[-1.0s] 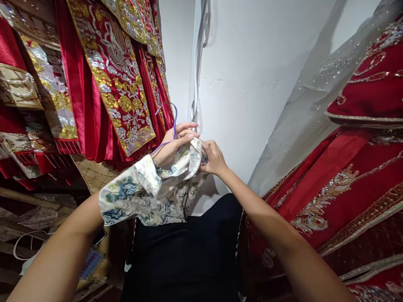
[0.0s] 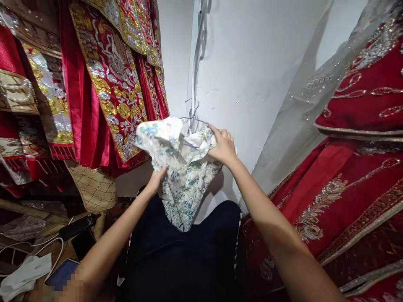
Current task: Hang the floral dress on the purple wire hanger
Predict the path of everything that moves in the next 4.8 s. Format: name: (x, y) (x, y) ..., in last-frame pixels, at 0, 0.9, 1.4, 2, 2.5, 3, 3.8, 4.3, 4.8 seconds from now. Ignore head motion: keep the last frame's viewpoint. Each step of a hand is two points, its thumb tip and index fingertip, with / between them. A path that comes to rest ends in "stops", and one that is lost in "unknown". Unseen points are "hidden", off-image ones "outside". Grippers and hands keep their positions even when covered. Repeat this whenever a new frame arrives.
white floral dress: (184, 172) (181, 179) (192, 175) (188, 178) (190, 180) (184, 178) (184, 204) (185, 189) (190, 182)
purple wire hanger: (193, 122) (193, 137) (193, 137) (193, 137) (193, 137) (193, 137) (193, 137) (189, 136) (203, 137)
left hand: (166, 166)/(167, 161) (172, 190)/(163, 183) (188, 199)/(191, 197) (191, 175)/(193, 168) (197, 150)/(197, 152) (136, 149)/(136, 157) (188, 167)/(189, 168) (163, 196)/(163, 196) (161, 150)/(162, 153)
right hand: (207, 149)/(212, 127) (187, 187)/(189, 196) (188, 191)/(190, 201) (199, 138)/(198, 143) (198, 149)/(196, 157) (196, 175)/(193, 182) (182, 187)/(180, 173) (200, 147)/(197, 145) (218, 159)/(217, 157)

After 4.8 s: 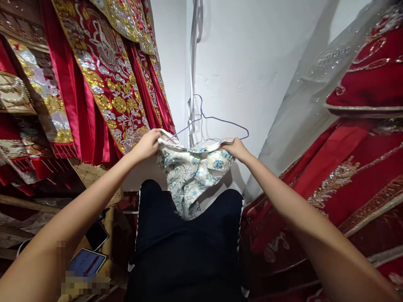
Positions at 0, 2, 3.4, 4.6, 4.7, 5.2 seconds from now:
white floral dress: (192, 174) (197, 164) (186, 164) (181, 169) (181, 169) (185, 168)
purple wire hanger: (203, 126) (185, 118) (183, 112) (184, 125) stops
left hand: (161, 143)/(163, 145) (189, 119)/(184, 126) (175, 174)/(173, 169) (176, 191)/(164, 181) (183, 193)/(175, 182) (187, 192)/(187, 188)
right hand: (220, 148)/(219, 146) (248, 139)/(232, 136) (206, 128)/(208, 110) (188, 195)/(187, 194) (188, 194)/(185, 192) (188, 188)/(191, 187)

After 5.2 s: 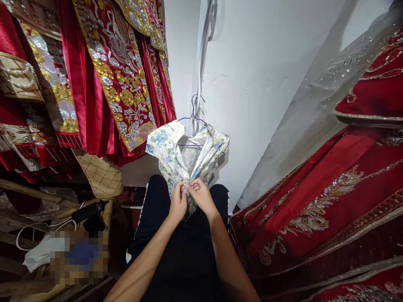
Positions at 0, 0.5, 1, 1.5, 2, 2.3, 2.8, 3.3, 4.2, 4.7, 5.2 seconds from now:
white floral dress: (188, 166) (190, 166) (186, 167) (190, 168) (192, 165) (194, 179) (189, 189) (183, 181) (191, 171) (192, 168) (190, 163)
purple wire hanger: (192, 124) (192, 124) (192, 124) (192, 124) (192, 124) (192, 124) (192, 124) (192, 124) (197, 123) (192, 117) (190, 114)
left hand: (187, 190)/(188, 186) (189, 191)/(190, 193) (189, 195)/(187, 198) (194, 127)/(195, 128) (158, 159)/(158, 164) (174, 160)/(175, 161) (192, 154)/(194, 150) (163, 173)/(160, 172) (163, 134)/(171, 127) (175, 117)/(176, 118) (173, 120)/(167, 126)
right hand: (189, 186)/(192, 186) (187, 186)/(186, 193) (198, 128)/(197, 129) (196, 128)/(194, 134) (195, 161)/(194, 167) (205, 171)/(204, 180) (192, 164)/(191, 156) (203, 148)/(201, 148) (224, 140)/(231, 128) unknown

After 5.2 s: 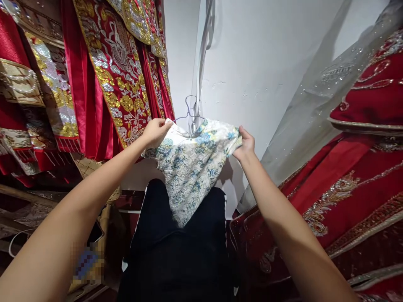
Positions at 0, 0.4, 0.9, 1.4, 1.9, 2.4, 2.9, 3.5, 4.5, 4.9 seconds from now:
white floral dress: (189, 166) (184, 180) (158, 191) (185, 164) (185, 169) (189, 172) (185, 173) (195, 169) (189, 172) (193, 168)
purple wire hanger: (189, 118) (170, 133) (180, 136) (200, 116) (197, 130) stops
left hand: (172, 124)/(166, 130) (182, 123)/(181, 133) (206, 126)/(209, 127) (175, 166)/(172, 158) (181, 185)/(175, 172) (185, 195)/(181, 185) (176, 194)/(166, 185) (192, 195)/(195, 192) (180, 120)/(180, 123) unknown
right hand: (242, 124)/(229, 126) (199, 156)/(198, 144) (197, 158)/(202, 135) (215, 146)/(219, 126) (200, 164)/(205, 173) (192, 185)/(194, 188) (192, 187)/(194, 193) (192, 187)/(191, 193) (198, 149)/(197, 155) (197, 168)/(194, 174)

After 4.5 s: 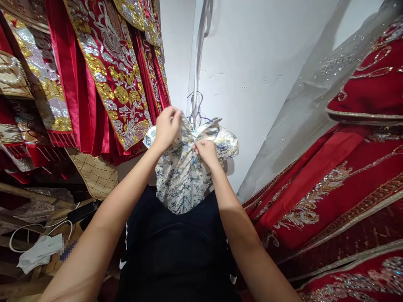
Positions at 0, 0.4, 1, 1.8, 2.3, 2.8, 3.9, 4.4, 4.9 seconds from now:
white floral dress: (186, 166) (190, 162) (190, 189) (198, 177) (183, 177) (180, 169) (189, 164) (196, 161) (191, 177)
purple wire hanger: (197, 117) (197, 117) (197, 117) (188, 124) (196, 127) (197, 127) (194, 118) (200, 108) (177, 126)
right hand: (196, 143)/(194, 149) (194, 162)/(192, 168) (187, 168)/(185, 159) (210, 135)/(209, 146) (201, 142)/(201, 147) (197, 159)/(193, 151) (220, 142)/(213, 144) (244, 125)/(236, 130) (204, 197)/(190, 176)

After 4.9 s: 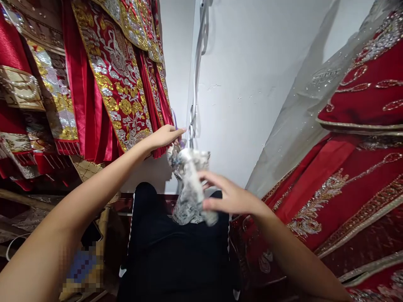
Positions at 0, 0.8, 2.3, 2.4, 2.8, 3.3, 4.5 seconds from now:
white floral dress: (191, 185) (186, 167) (184, 172) (182, 173) (186, 170) (188, 167) (187, 172)
purple wire hanger: (177, 134) (188, 114) (188, 132) stops
left hand: (189, 131)/(182, 143) (155, 121)/(154, 119) (183, 150)/(181, 152) (185, 151)/(183, 152) (187, 193)/(186, 187) (191, 194)/(190, 187) (148, 153)/(148, 158)
right hand: (203, 204)/(190, 183) (208, 136)/(208, 118) unknown

